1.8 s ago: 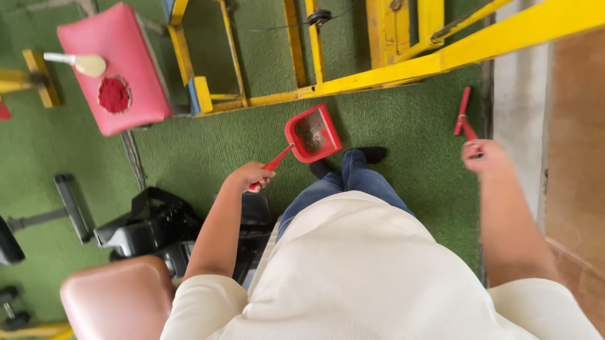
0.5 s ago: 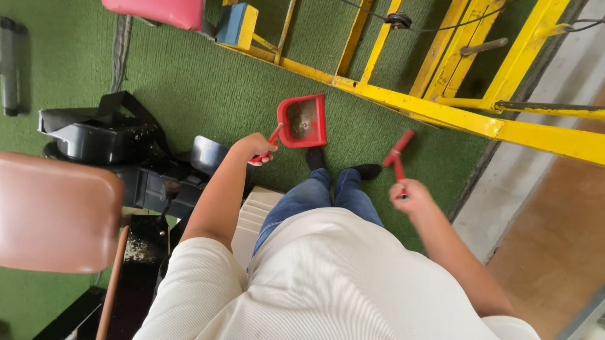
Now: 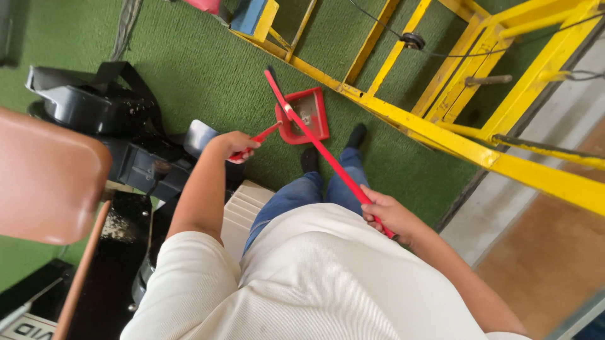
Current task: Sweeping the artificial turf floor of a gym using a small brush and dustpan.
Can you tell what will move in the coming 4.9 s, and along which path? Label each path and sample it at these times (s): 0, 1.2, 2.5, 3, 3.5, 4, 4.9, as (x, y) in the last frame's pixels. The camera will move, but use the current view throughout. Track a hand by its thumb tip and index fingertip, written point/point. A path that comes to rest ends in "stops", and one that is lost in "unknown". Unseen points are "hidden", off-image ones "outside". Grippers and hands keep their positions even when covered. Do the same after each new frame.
red long-handled dustpan: (301, 119) (289, 174) (263, 160) (234, 146) (233, 143) (233, 142) (171, 95)
small red broom with black bristles: (317, 144) (235, 77) (180, 69) (166, 75) (210, 89) (163, 52) (118, 20)
left hand: (260, 146)/(254, 150) (327, 210)/(332, 213) (291, 201)/(299, 203) (270, 180)/(278, 182) (271, 174)/(278, 176) (272, 171)/(279, 175) (216, 114)/(220, 119)
right hand: (363, 208)/(361, 185) (276, 76)/(276, 76) (223, 57)/(224, 57) (222, 68)/(213, 65) (240, 28)/(231, 34) (222, 47)/(213, 44) outside

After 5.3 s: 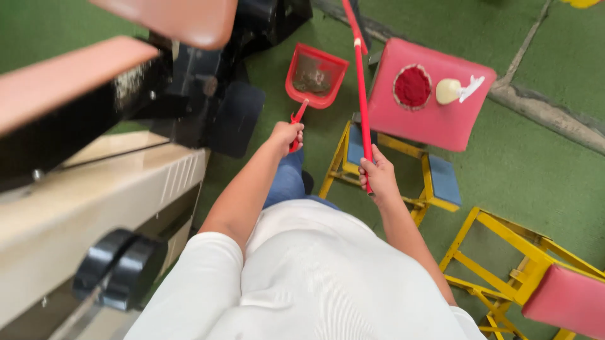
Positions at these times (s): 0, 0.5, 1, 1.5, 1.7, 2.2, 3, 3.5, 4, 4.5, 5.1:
red long-handled dustpan: (315, 80) (300, 49) (293, 41) (301, 39) (310, 31) outside outside outside outside outside outside
small red broom with black bristles: (361, 83) (356, 7) (337, 56) outside (363, 25) outside outside outside outside outside outside
left hand: (302, 125)/(301, 131) (301, 87)/(300, 95) (296, 77)/(294, 84) (296, 81)/(292, 87) (301, 78)/(296, 84) (324, 7)/(322, 13) outside outside outside outside outside
right hand: (361, 159)/(371, 143) (355, 58)/(358, 54) (374, 107)/(374, 94) (372, 59)/(374, 49) (400, 67)/(393, 66) outside outside outside outside outside outside

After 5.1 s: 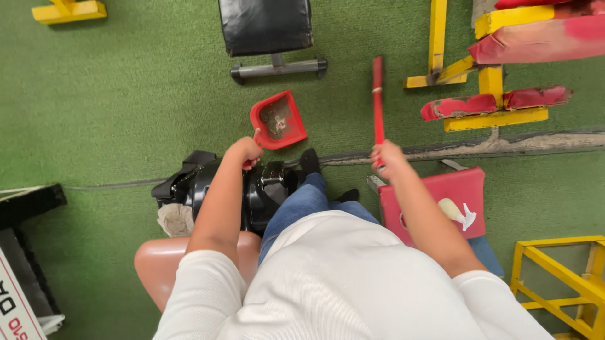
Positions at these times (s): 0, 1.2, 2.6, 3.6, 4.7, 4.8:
red long-handled dustpan: (277, 123) (405, 26) outside outside outside outside
small red broom with black bristles: (378, 110) (446, 23) outside outside outside outside
left hand: (261, 155)/(258, 159) (356, 73)/(353, 73) outside outside outside outside
right hand: (374, 147)/(378, 145) (442, 70)/(444, 70) outside outside outside outside

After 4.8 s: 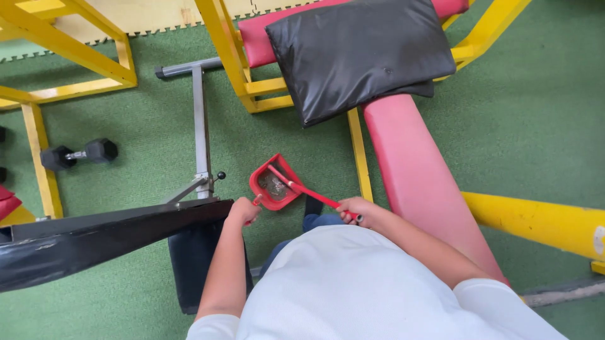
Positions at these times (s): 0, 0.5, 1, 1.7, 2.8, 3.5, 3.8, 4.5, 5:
red long-handled dustpan: (274, 185) (273, 160) (271, 155) (295, 168) (304, 188) (334, 259) (343, 287) (350, 298) (340, 291)
small red broom with black bristles: (308, 192) (351, 145) (313, 170) (348, 246) (322, 236) outside outside outside outside
left hand: (259, 210)/(253, 217) (253, 189)/(250, 195) (261, 177)/(255, 184) (263, 160)/(258, 159) (285, 181)/(278, 179) (308, 227)/(305, 223) (321, 254)/(317, 248) (336, 277)/(335, 273) (329, 270)/(327, 268)
right hand: (338, 208)/(337, 204) (356, 170)/(359, 170) (344, 197)/(341, 190) (343, 274)/(344, 277) (311, 268)/(315, 268) outside outside outside outside

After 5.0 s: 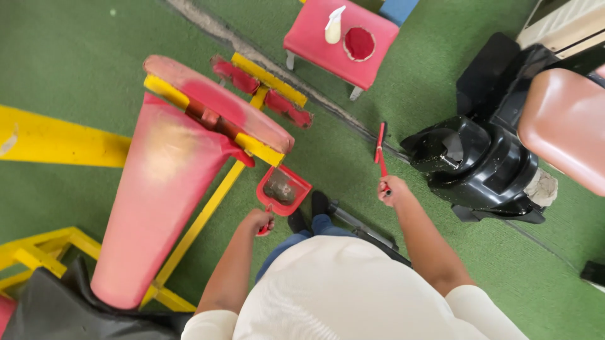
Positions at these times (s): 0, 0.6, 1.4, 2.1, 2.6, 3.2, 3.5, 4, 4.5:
red long-handled dustpan: (282, 192) (295, 180) (335, 124) (329, 129) (325, 133) (326, 118) (312, 94) (305, 75) (302, 66)
small red broom with black bristles: (381, 157) (326, 192) (369, 105) (334, 93) (349, 96) (348, 86) (313, 48) (260, 9) (293, 39)
left hand: (274, 216)/(273, 220) (283, 205)/(280, 209) (331, 165)/(329, 167) (356, 146)/(360, 149) (352, 134)/(355, 137) (353, 125)/(356, 128) (346, 109)/(348, 111) (337, 83)/(339, 84) (331, 70)/(334, 70)
right hand: (379, 178)/(383, 181) (350, 225)/(347, 205) (415, 139)/(402, 122) (375, 105)/(362, 101) (403, 98)/(386, 90) (392, 93)/(379, 83) (366, 56)/(354, 47) (305, 3)/(290, 2) (339, 25)/(324, 29)

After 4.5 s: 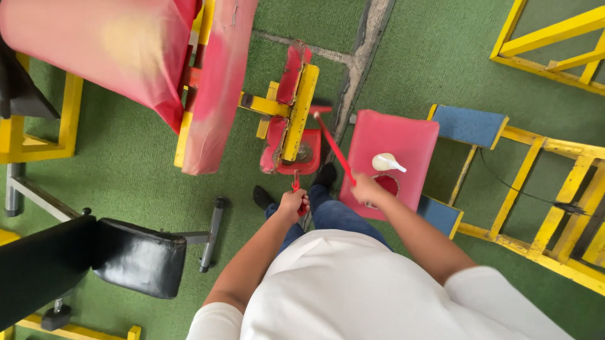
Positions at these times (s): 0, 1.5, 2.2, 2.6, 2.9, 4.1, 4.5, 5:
red long-handled dustpan: (302, 158) (421, 4) outside outside outside outside outside outside
small red broom with black bristles: (330, 139) (499, 67) (491, 26) (460, 12) (475, 38) outside outside outside
left hand: (305, 190)/(304, 194) (371, 28)/(366, 29) outside outside outside outside outside outside
right hand: (353, 186)/(350, 169) (466, 145)/(469, 135) (456, 55)/(455, 60) (469, 66)/(465, 68) (449, 63)/(449, 65) outside outside outside

